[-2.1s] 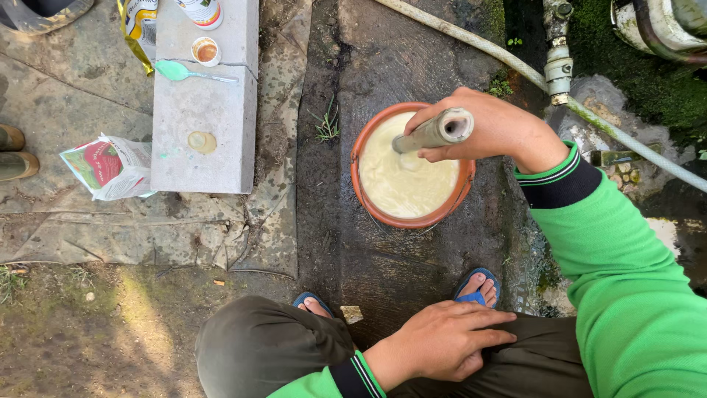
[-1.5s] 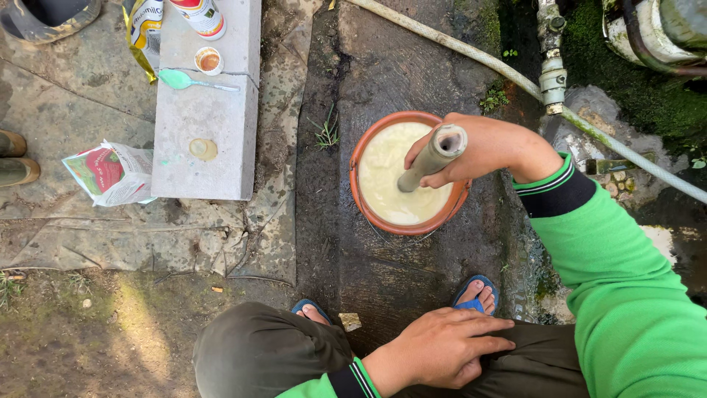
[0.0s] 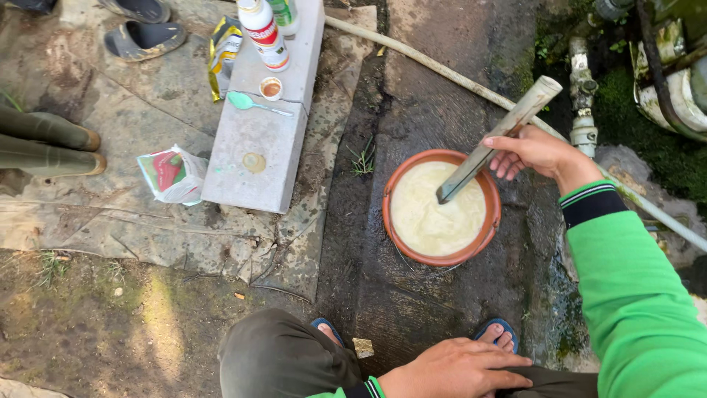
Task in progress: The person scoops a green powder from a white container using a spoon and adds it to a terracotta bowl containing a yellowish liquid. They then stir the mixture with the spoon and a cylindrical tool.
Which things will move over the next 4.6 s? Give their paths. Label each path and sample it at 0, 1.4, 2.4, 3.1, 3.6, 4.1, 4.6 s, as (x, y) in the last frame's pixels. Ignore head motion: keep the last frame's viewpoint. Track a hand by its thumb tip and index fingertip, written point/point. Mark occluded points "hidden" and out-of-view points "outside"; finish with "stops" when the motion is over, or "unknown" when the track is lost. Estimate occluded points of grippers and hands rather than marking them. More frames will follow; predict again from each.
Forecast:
long grey stirring stick: (497, 140) (472, 134) stops
white jar with teal flip lid: (284, 13) (284, 13) outside (266, 199) (310, 229) (219, 203) (204, 208)
metal spoon coated in green powder: (257, 106) (257, 106) (257, 106) (257, 106) (257, 106) (261, 119) (274, 114)
left hand: (496, 384)/(522, 384) (427, 317)/(438, 306) (376, 237)/(380, 239) (281, 206)/(243, 184) (319, 247)/(281, 205) (244, 209)/(165, 190) (216, 206)/(142, 202)
right hand: (488, 141)/(486, 152) (317, 104)/(308, 101) (275, 7)/outside (263, 202)/(249, 166) (281, 172)/(281, 185) (267, 123)/(271, 117) (280, 122)/(283, 118)

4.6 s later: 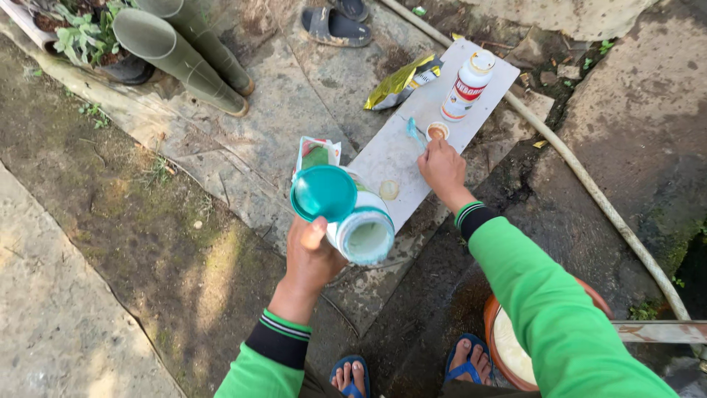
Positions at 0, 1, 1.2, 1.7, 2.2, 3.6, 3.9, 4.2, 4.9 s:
white jar with teal flip lid: (356, 223) (346, 222) (348, 222) (362, 219) (362, 209) (370, 205) (361, 194) (365, 198) (349, 190)
metal spoon coated in green powder: (421, 138) (498, 213) (484, 222) (404, 223) (372, 237) (363, 222) (357, 207) (355, 208) (348, 213)
left hand: (364, 226)/(334, 208) (356, 226)/(316, 215) (360, 226)/(321, 213) (372, 229)/(358, 209) (363, 215)/(349, 207) (368, 216)/(358, 197) (361, 202)/(338, 183) (362, 207)/(352, 188) (348, 212)/(339, 171)
right hand: (426, 152)/(430, 149) (589, 213)/(559, 215) (559, 239)/(538, 234) (410, 247)/(402, 222) (409, 246)/(406, 232) (400, 233)/(395, 223) (428, 239)/(414, 217) (398, 215)/(398, 204) (418, 249)/(415, 232)

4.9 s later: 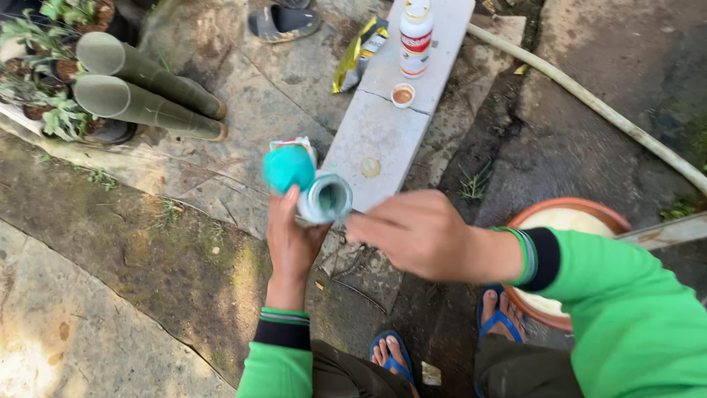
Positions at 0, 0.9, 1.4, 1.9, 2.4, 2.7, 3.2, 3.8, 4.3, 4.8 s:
white jar with teal flip lid: (320, 198) (334, 213) (331, 210) (320, 203) (323, 195) (344, 203) (328, 212) (315, 200) (309, 199) (310, 195)
metal spoon coated in green powder: (340, 214) (353, 212) (351, 216) (344, 201) (336, 185) (348, 206) (352, 231) (338, 216) hidden hidden
left hand: (332, 216)/(300, 186) (345, 222)/(314, 204) (343, 216)/(310, 208) (324, 211)/(301, 187) (355, 210)/(288, 179) (374, 216)/(312, 201) (344, 215)/(304, 206) (330, 212)/(289, 217) (265, 218)/(282, 172) (271, 212)/(285, 170)
right hand: (371, 240)/(356, 228) (368, 214)/(359, 209) (359, 217)/(360, 213) (350, 222)/(343, 213) (355, 197)/(349, 188) (365, 215)/(362, 207) (368, 238)/(363, 223) (351, 218)/(344, 209) (323, 217)/(320, 210) (332, 209)/(326, 196)

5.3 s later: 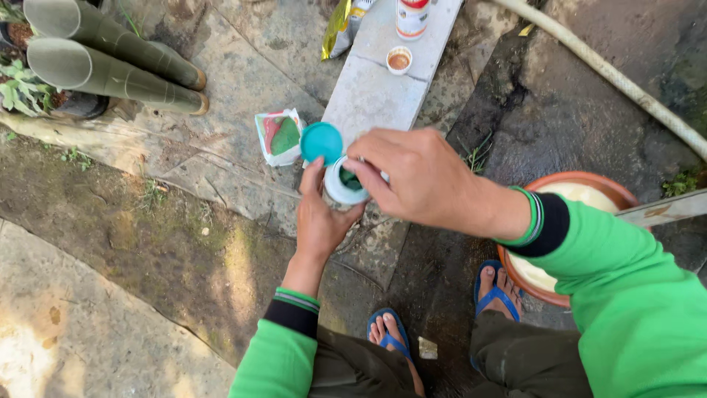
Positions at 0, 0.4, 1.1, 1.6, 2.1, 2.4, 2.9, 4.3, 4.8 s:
white jar with teal flip lid: (346, 182) (331, 182) (329, 180) (329, 180) (307, 180) (301, 179) (311, 178) (336, 176) (338, 184)
metal spoon coated in green powder: hidden (349, 185) hidden hidden (344, 196) (339, 197) hidden (351, 172) (356, 185)
left hand: (367, 198)/(312, 156) (348, 192)/(299, 172) (338, 190)/(302, 184) (331, 188)/(305, 185) (323, 189)/(281, 193) (266, 201)/(275, 151) (279, 196)/(280, 150) (363, 204)/(308, 154) (350, 192)/(312, 179)
right hand: (350, 164)/(353, 158) (371, 195)/(358, 181) (358, 201)/(344, 187) (360, 201)/(350, 186) (371, 221)/(348, 198) (374, 225)/(350, 210) (346, 211)/(341, 197) (367, 195)/(362, 183) (386, 208)/(365, 185)

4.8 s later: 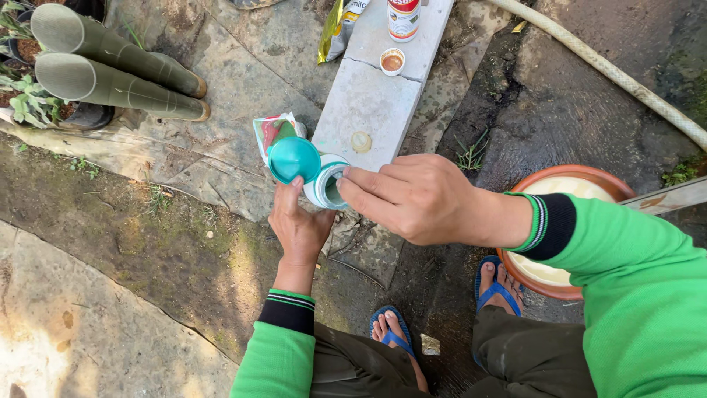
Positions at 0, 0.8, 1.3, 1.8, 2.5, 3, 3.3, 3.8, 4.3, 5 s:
white jar with teal flip lid: (327, 182) (344, 175) (443, 178) (492, 190) (444, 197) (432, 182) (443, 192) (428, 196) (397, 179) (384, 184)
metal spoon coated in green powder: (340, 181) (379, 162) (495, 161) (552, 185) (475, 217) (467, 172) (469, 137) (511, 159) (649, 153) (609, 214)
left hand: (340, 191)/(300, 178) (347, 195)/(320, 158) (431, 201)/(437, 153) (472, 209)/(493, 164) (445, 206)/(430, 188) (449, 207)/(408, 153) (457, 222)/(424, 148) (443, 225)/(415, 161) (405, 202)/(375, 144) (375, 228)/(362, 147)
right hand: (371, 204)/(349, 181) (410, 142)/(404, 146) (550, 137)/(529, 141) (610, 171)/(591, 168) (486, 231)/(483, 222) (482, 168)/(479, 161) (477, 113)/(467, 114) (552, 107)/(539, 114) outside/(687, 102) (589, 186)/(595, 179)

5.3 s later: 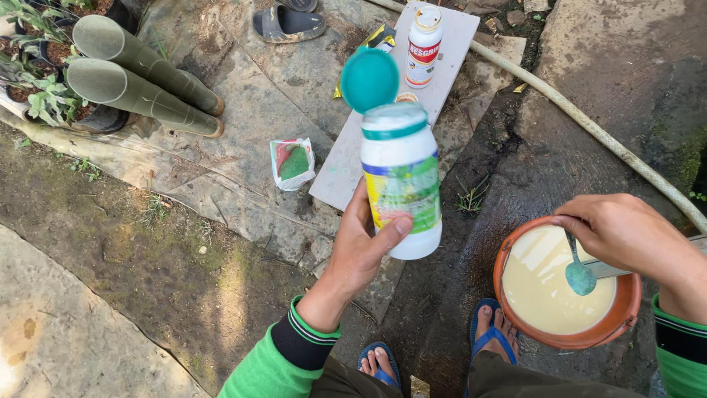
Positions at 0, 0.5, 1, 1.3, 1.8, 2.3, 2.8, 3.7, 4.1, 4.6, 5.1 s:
metal spoon coated in green powder: (573, 250) (566, 254) (563, 255) (561, 254) (560, 254) (560, 255) (560, 256) (562, 259) stops
left hand: (410, 222)/(393, 164) (421, 222)/(370, 158) (426, 222)/(368, 159) (426, 221)/(368, 160) (423, 225)/(374, 161) (423, 227)/(375, 160) (423, 227)/(375, 160) (423, 228)/(378, 162) stops
right hand: (555, 224)/(560, 220) (542, 230)/(547, 223) (539, 227)/(543, 222) (537, 226)/(540, 220) (534, 225)/(537, 220) (533, 226)/(537, 220) stops

